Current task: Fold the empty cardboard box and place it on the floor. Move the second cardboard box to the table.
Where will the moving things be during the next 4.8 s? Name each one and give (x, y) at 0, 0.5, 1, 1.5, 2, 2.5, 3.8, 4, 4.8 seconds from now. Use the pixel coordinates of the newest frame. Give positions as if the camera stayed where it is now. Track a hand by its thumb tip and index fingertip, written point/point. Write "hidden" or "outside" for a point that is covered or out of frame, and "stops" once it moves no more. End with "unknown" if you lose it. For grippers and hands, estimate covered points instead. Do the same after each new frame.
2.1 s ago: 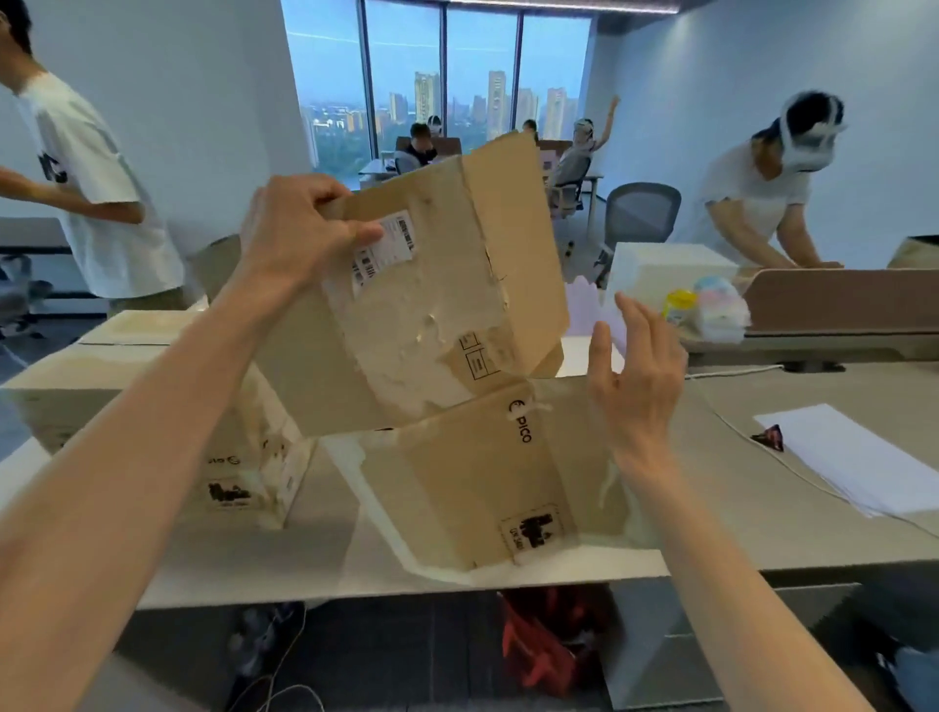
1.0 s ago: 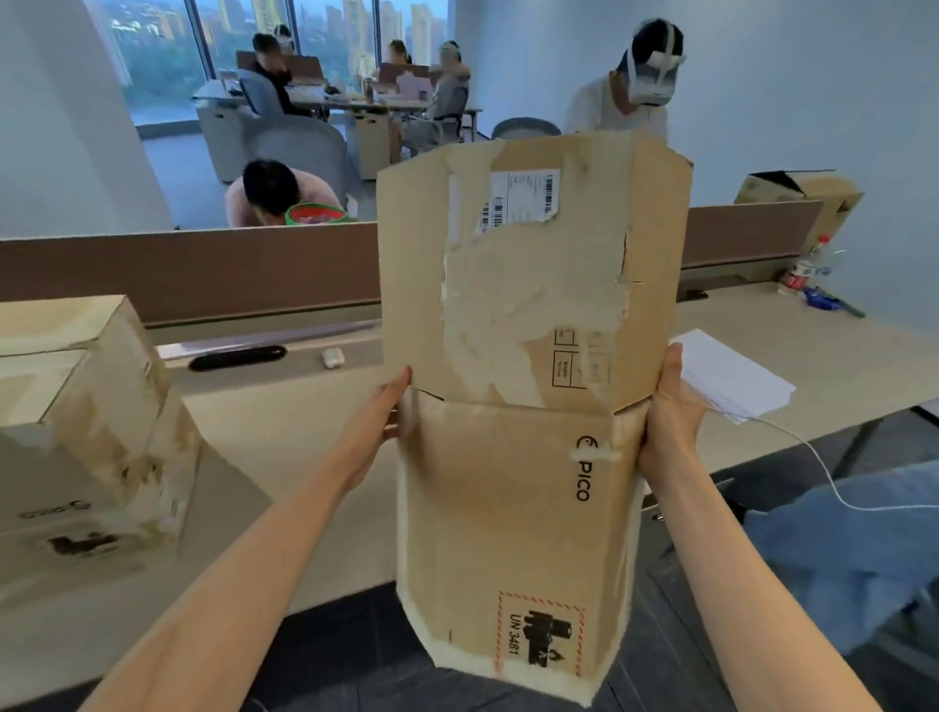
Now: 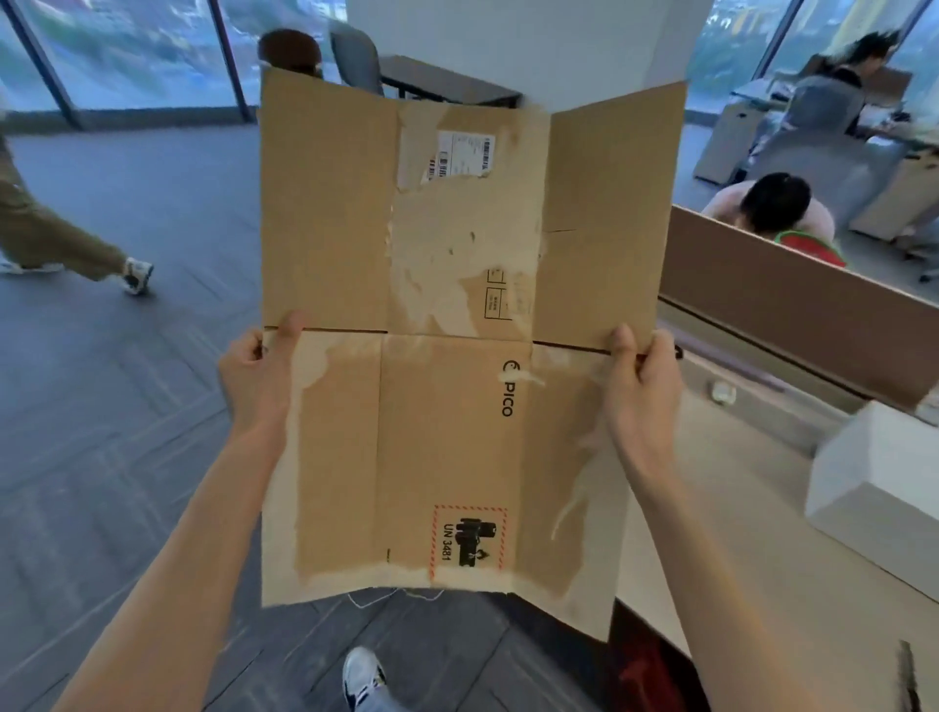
flattened PICO cardboard box: (458, 341) (293, 308) (198, 282) (174, 253) (258, 230) (346, 247) (403, 330) stops
left hand: (296, 312)/(277, 358) (99, 284)/(88, 323) (32, 230)/(37, 259) (35, 185)/(35, 208) (157, 164)/(156, 158) (274, 170)/(280, 166) (368, 265)/(372, 270) (366, 241)/(370, 244) (331, 164)/(311, 165)
right hand: (628, 330)/(619, 352) (358, 247)/(370, 256) (258, 214)/(263, 213) (202, 195)/(194, 183) (255, 170)/(249, 169) (341, 199)/(357, 199) (399, 287)/(400, 283) (383, 252)/(384, 246) (309, 170)/(317, 168)

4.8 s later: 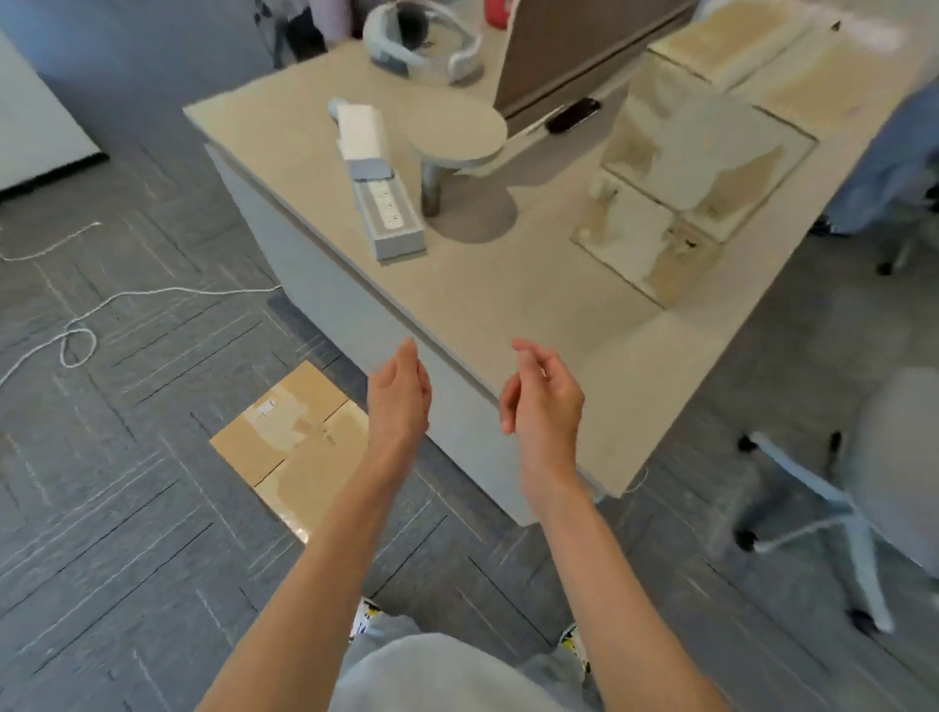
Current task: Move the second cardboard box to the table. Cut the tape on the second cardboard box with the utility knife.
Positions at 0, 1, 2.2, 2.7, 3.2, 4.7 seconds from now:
taped brown cardboard box: (741, 103) (741, 103) (871, 66) (903, 49) (798, 108) (806, 97)
slim metal utility knife: hidden (819, 107) (819, 107) (819, 107) (819, 107) (821, 62)
left hand: (409, 342)/(420, 386) (759, 141)/(771, 156) (888, 23)/outside (912, 30)/outside (802, 96)/(748, 92) (816, 67)/(794, 57)
right hand: (527, 356)/(505, 345) (902, 171)/(895, 142) outside outside (848, 74)/(851, 77) (820, 72)/(813, 68)

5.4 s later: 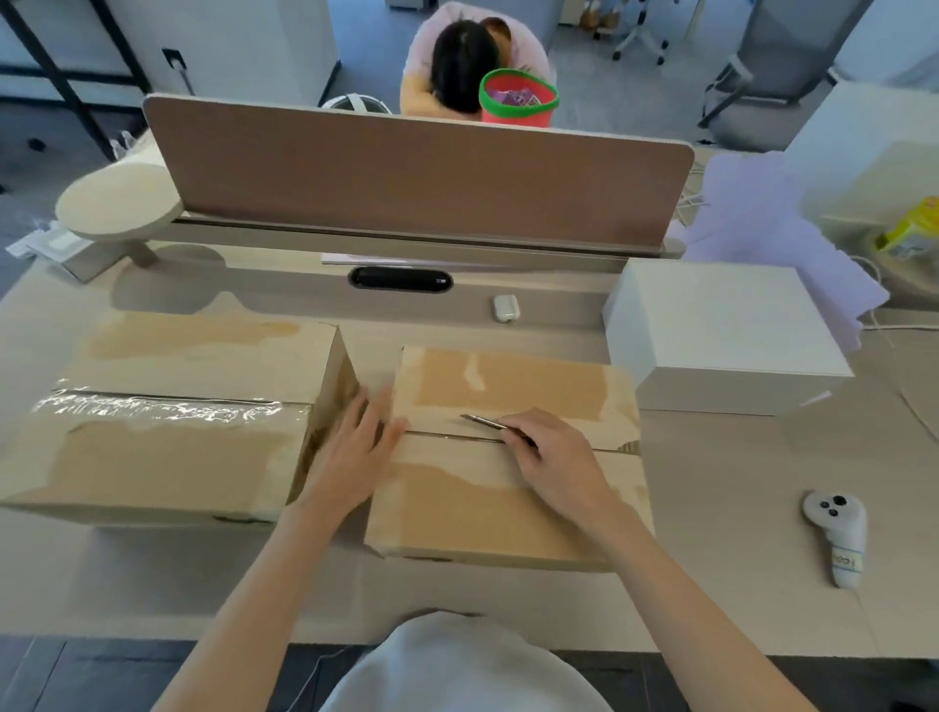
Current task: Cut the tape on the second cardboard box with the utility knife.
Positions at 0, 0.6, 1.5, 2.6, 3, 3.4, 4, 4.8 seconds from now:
slim metal utility knife: (499, 427) (425, 432) (414, 429) (550, 446) (620, 451) (653, 458) (699, 467) (681, 485)
left hand: (400, 418)/(386, 386) (424, 444)/(394, 370) (421, 442)/(393, 370) (504, 457)/(514, 420) (567, 469)/(575, 437) (611, 480)/(614, 457) (623, 479)/(605, 460) (625, 472)/(616, 458)
right hand: (507, 432)/(497, 426) (435, 446)/(433, 432) (452, 482)/(447, 464) (582, 433)/(569, 440) (652, 437)/(635, 442) (706, 441)/(685, 446) (705, 469)/(695, 475) (691, 486)/(659, 468)

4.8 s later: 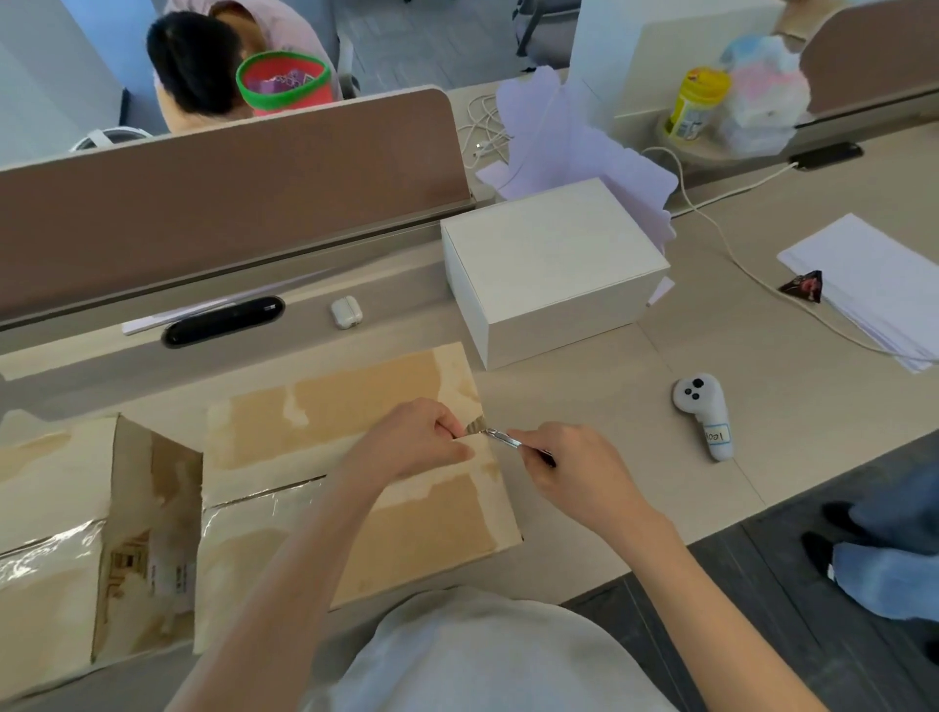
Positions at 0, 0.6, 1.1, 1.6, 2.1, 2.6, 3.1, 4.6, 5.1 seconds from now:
slim metal utility knife: (518, 445) (526, 462) (516, 452) (517, 460) (531, 466) (511, 447) (524, 453) (517, 429) (513, 430)
left hand: (470, 451)/(460, 438) (475, 445)/(462, 438) (476, 443)/(462, 438) (475, 443)/(462, 437) (472, 444)/(460, 441) (471, 446)/(458, 443) (467, 445)/(459, 449) (447, 440)/(447, 362) (446, 442)/(443, 370)
right hand: (529, 442)/(498, 435) (539, 461)/(502, 461) (531, 453)/(501, 451) (537, 466)/(523, 477) (549, 470)/(529, 462) (528, 450)/(504, 453) (543, 456)/(534, 470) (535, 434)/(526, 444) (531, 435)/(498, 434)

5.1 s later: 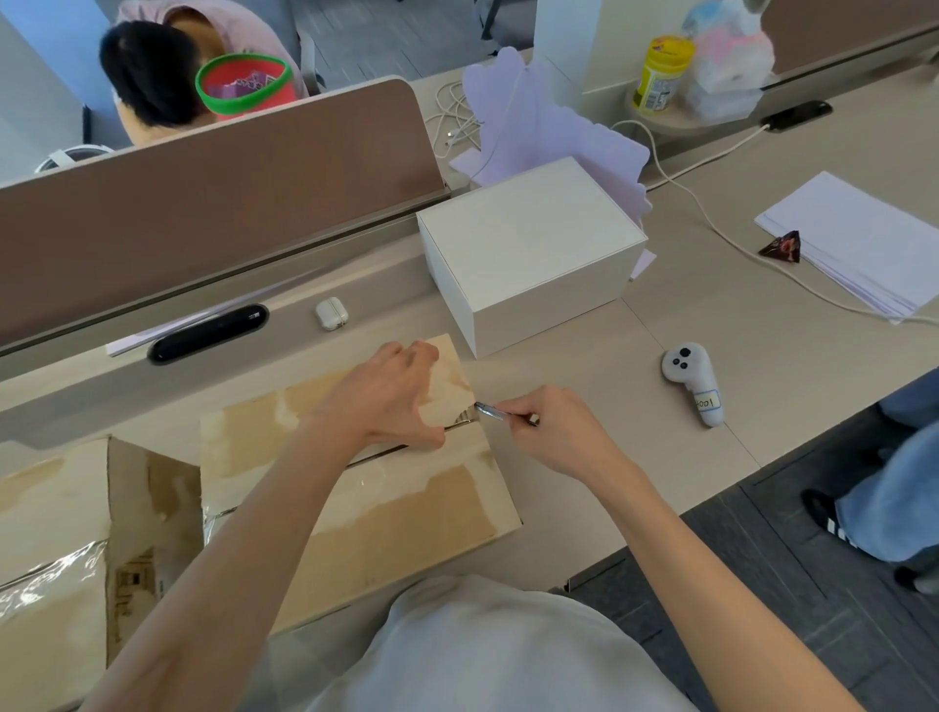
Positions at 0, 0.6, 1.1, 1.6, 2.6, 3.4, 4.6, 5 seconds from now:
taped brown cardboard box: (357, 473) (357, 473) (357, 473) (346, 495) (389, 479) (377, 499) stops
slim metal utility knife: (505, 414) (509, 434) (501, 404) (385, 361) (481, 368) (359, 336) (347, 341) (327, 346)
left hand: (439, 432)/(430, 361) (440, 434)/(429, 369) (439, 435)/(431, 373) (321, 500)/(315, 461) (243, 442)/(253, 415) (280, 401)/(298, 374) (271, 405)/(269, 390) (269, 407)/(268, 392)
right hand: (523, 417)/(490, 419) (533, 437)/(516, 439) (512, 409)/(492, 408) (396, 367)/(410, 384) (490, 376)/(497, 394) (369, 328)/(362, 340) (354, 329)/(358, 342) (339, 332)/(342, 346)

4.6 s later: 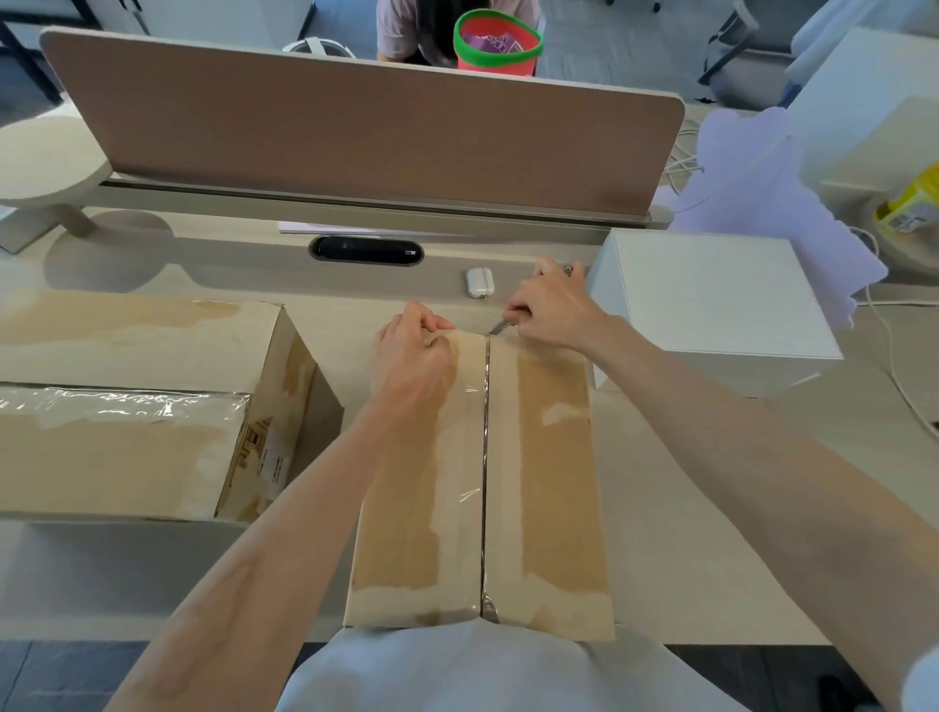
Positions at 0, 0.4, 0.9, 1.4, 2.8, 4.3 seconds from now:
slim metal utility knife: (511, 320) (492, 316) (498, 318) (490, 309) (499, 317) (506, 315)
right hand: (524, 312)/(519, 325) (510, 309)/(504, 322) (523, 311)/(524, 325) (508, 299)/(508, 314) (525, 306)/(523, 320) (531, 302)/(525, 315)

